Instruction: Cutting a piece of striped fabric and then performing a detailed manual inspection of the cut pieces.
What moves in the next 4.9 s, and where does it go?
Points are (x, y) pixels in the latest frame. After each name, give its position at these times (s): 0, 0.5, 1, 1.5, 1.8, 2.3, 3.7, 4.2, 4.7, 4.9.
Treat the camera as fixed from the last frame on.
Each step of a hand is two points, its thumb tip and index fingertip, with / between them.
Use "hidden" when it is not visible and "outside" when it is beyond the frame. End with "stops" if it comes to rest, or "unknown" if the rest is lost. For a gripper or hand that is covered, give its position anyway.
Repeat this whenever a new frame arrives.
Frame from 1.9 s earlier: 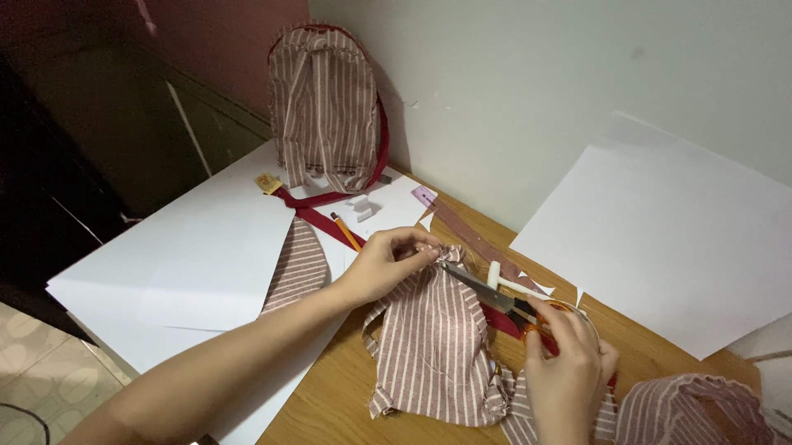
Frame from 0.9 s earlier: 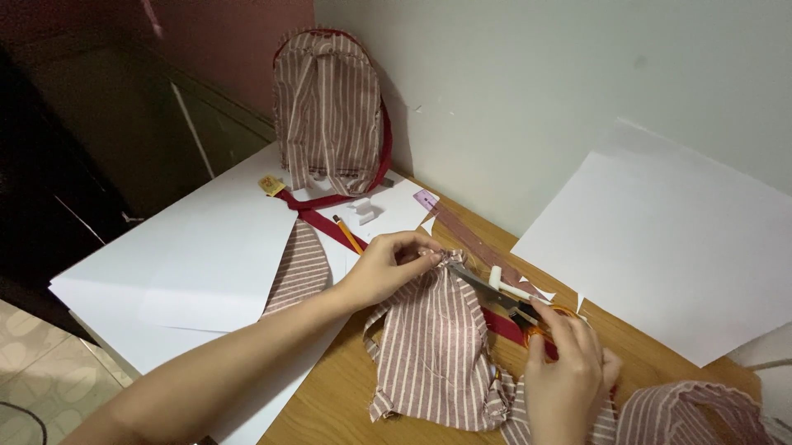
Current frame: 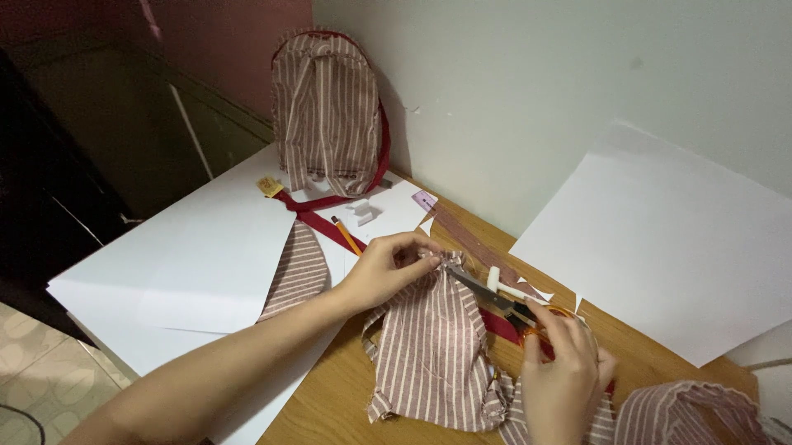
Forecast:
orange-handled scissors: (514, 310) (513, 310) (513, 313) (516, 308) (546, 305) (518, 324) (482, 330) (574, 336) (586, 369) (586, 369)
left hand: (436, 261)/(443, 253) (437, 264)/(444, 253) (436, 264)/(444, 255) (434, 262)/(445, 249) (435, 271)/(449, 250) (439, 272)/(455, 254) (445, 319)/(450, 291) (445, 303)/(445, 293) (422, 266)/(419, 267) (422, 265)/(417, 272)
right hand: (530, 338)/(530, 305) (527, 339)/(534, 306) (523, 341)/(533, 306) (528, 337)/(532, 305) (525, 336)/(552, 303) (482, 331)/(504, 317) (457, 337)/(475, 303) (558, 363)/(576, 354) (497, 328)/(505, 331) (427, 337)/(454, 320)

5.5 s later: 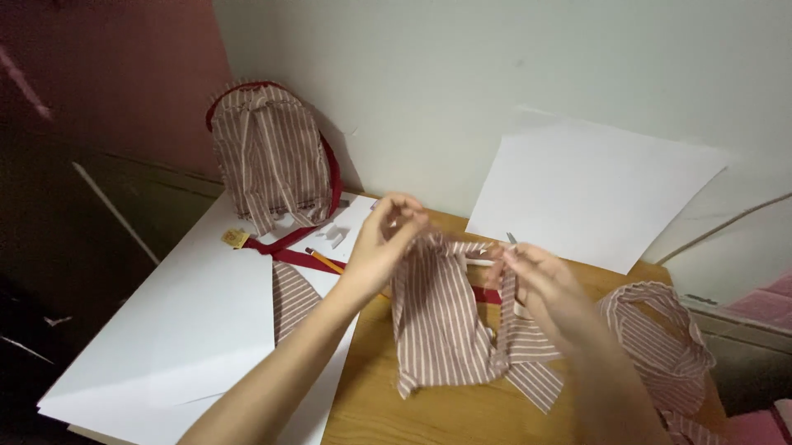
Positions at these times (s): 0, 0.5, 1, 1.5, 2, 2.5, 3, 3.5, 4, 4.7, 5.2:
striped fabric pouch with straps: (439, 315) (470, 262) (465, 244) (495, 212) (485, 263) (520, 273) (543, 329) (506, 331) (519, 333) (553, 333) (548, 269)
left hand: (428, 218)/(422, 210) (451, 247)/(426, 257) (480, 176)/(469, 189) (488, 184)/(491, 201) (482, 205)/(499, 189) (565, 210)/(551, 254) (556, 235)/(552, 273) (551, 245)/(540, 297) (513, 203)/(564, 226) (482, 200)/(525, 218) (433, 151)/(481, 147)
right hand: (507, 265)/(495, 259) (531, 245)/(523, 250) (543, 201)/(540, 196) (572, 271)/(562, 267) (533, 312)/(521, 297) (528, 279)/(555, 229) (612, 284)/(575, 295) (613, 282)/(580, 287) (683, 250)/(588, 235) (758, 253)/(684, 224) outside/(718, 184)

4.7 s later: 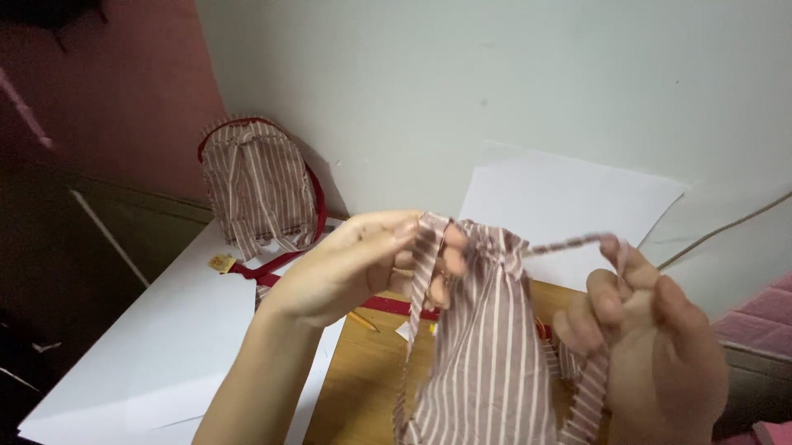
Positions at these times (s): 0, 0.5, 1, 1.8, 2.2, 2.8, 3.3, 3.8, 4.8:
striped fabric pouch with straps: (488, 352) (484, 293) (474, 296) (475, 281) (477, 303) (478, 318) (455, 351) (465, 374) (540, 379)
left hand: (417, 232)/(462, 247) (379, 189)/(427, 184) (383, 220)/(385, 169) (357, 186)/(372, 214) (311, 162)/(346, 183) (355, 183)/(379, 167) (432, 264)/(453, 183) (486, 319)/(524, 240) (519, 379)/(568, 365)
right hand: (660, 278)/(608, 252) (686, 265)/(630, 216) (631, 291)/(639, 243) (643, 309)/(606, 304) (728, 276)/(708, 306) (699, 259)/(666, 290) (565, 298)/(542, 265) (482, 322)/(478, 290) (573, 285)/(567, 271)

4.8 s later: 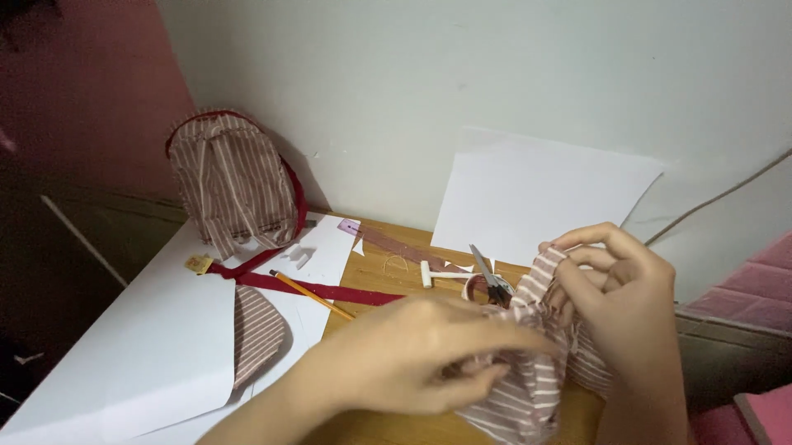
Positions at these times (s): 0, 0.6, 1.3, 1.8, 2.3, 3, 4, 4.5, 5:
striped fabric pouch with straps: (526, 366) (549, 357) (493, 318) (496, 310) (456, 328) (511, 311) (532, 312) (518, 322) (511, 321)
left hand: (504, 368)/(553, 352) (532, 438)/(554, 431) (453, 267)/(448, 255) (469, 277)/(457, 279) (471, 274)/(470, 268) (456, 243)/(451, 268) (472, 308)/(483, 336) (508, 332)/(515, 324) (521, 348)/(499, 363)
right hand: (558, 269)/(552, 255) (610, 254)/(600, 246) (602, 291)/(598, 305) (597, 260)/(587, 282) (533, 283)/(512, 284) (560, 264)/(555, 252) (594, 270)/(589, 249) (575, 291)/(563, 273) (551, 293)/(535, 276)

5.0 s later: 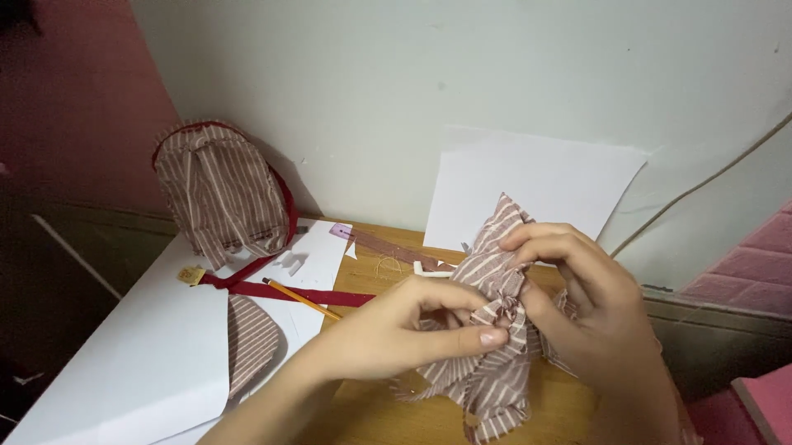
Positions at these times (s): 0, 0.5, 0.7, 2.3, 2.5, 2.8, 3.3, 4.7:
striped fabric pouch with straps: (493, 315) (484, 311) (481, 302) (567, 312) (568, 312) (552, 296) (580, 326) (564, 320)
left hand: (501, 341)/(480, 357) (495, 334)/(535, 367) (498, 365)/(553, 385) unknown
right hand: (532, 285)/(515, 270) (524, 277)/(507, 262) (534, 271)/(513, 250) (631, 221)/(676, 208) (659, 233)/(664, 203) (661, 233)/(661, 202) (647, 225)/(677, 203) (600, 237)/(622, 208)

